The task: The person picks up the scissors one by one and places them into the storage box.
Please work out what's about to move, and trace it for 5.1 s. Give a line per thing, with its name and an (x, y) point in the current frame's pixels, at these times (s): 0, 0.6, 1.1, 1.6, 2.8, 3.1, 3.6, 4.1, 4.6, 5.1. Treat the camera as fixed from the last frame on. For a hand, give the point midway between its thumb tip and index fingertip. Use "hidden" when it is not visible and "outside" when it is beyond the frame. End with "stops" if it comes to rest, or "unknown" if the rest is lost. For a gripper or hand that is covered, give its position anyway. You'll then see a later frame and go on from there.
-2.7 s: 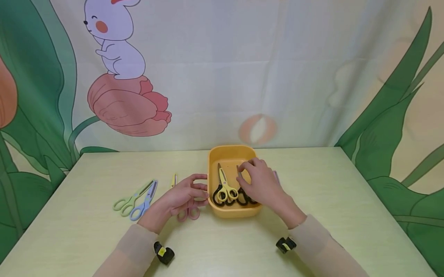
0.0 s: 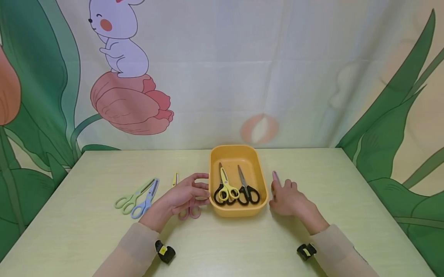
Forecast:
pink scissors: (278, 185) (280, 184) (282, 176) (280, 165) (247, 163) (237, 167) (229, 174) (225, 178) (223, 178) (221, 183)
right hand: (262, 182) (264, 181) (263, 177) (262, 173) (233, 175) (225, 178) (218, 184) (215, 187) (213, 182) (228, 169)

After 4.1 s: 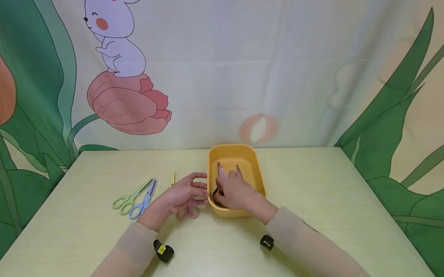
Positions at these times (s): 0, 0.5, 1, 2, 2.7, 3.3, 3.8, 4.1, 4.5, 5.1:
pink scissors: (188, 205) (188, 205) (188, 205) (188, 205) (188, 205) (188, 205) (188, 205) (188, 202) (188, 196) (189, 194)
left hand: (205, 179) (205, 179) (204, 179) (205, 180) (205, 179) (204, 179) (201, 184) (198, 192) (194, 195) (194, 202)
right hand: (214, 187) (212, 182) (227, 168) (251, 164) (252, 171) stops

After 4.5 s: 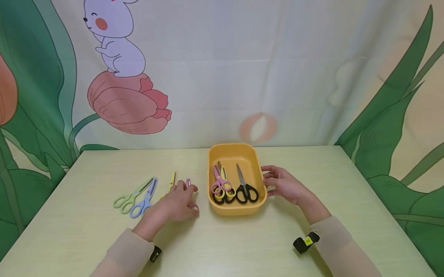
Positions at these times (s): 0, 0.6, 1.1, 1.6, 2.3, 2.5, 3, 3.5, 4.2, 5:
pink scissors: (188, 195) (189, 193) (191, 188) (191, 188) (191, 179) (189, 173) (191, 163) (211, 158) (233, 165) (243, 171)
left hand: (194, 194) (194, 201) (195, 197) (196, 196) (196, 189) (194, 184) (198, 172) (216, 170) (234, 172) (242, 180)

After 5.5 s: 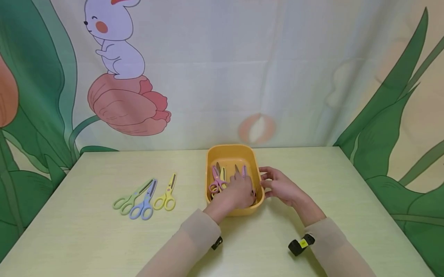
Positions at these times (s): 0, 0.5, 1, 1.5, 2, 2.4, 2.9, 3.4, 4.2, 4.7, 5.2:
yellow scissors: (168, 193) (168, 193) (168, 193) (168, 193) (168, 193) (169, 192) (170, 191) (171, 190) (177, 185) stops
left hand: (242, 182) (244, 181) (241, 180) (225, 176) (210, 169) (196, 174) (187, 188) (182, 191) (184, 190) (181, 192) (181, 188)

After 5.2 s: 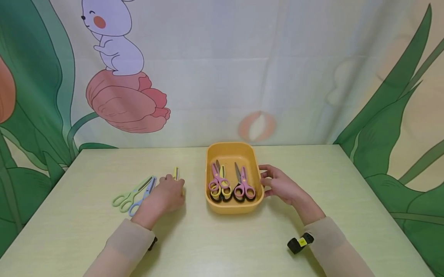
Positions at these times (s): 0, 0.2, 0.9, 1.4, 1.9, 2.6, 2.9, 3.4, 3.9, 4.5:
yellow scissors: (176, 182) (176, 180) (182, 167) (187, 160) (202, 155) (228, 159) (232, 162) (238, 168) (240, 171) (244, 174)
left hand: (180, 186) (182, 186) (186, 176) (192, 170) (204, 167) (227, 171) (231, 172) (237, 175) (240, 177) (244, 181)

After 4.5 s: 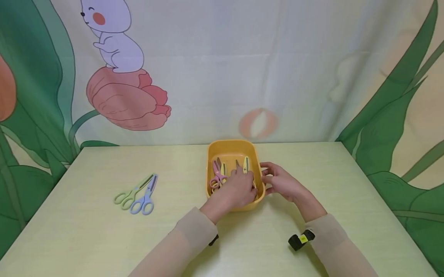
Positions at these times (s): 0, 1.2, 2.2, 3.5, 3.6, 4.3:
left hand: (245, 179) (242, 177) (221, 171) (175, 179) (172, 181) (170, 185)

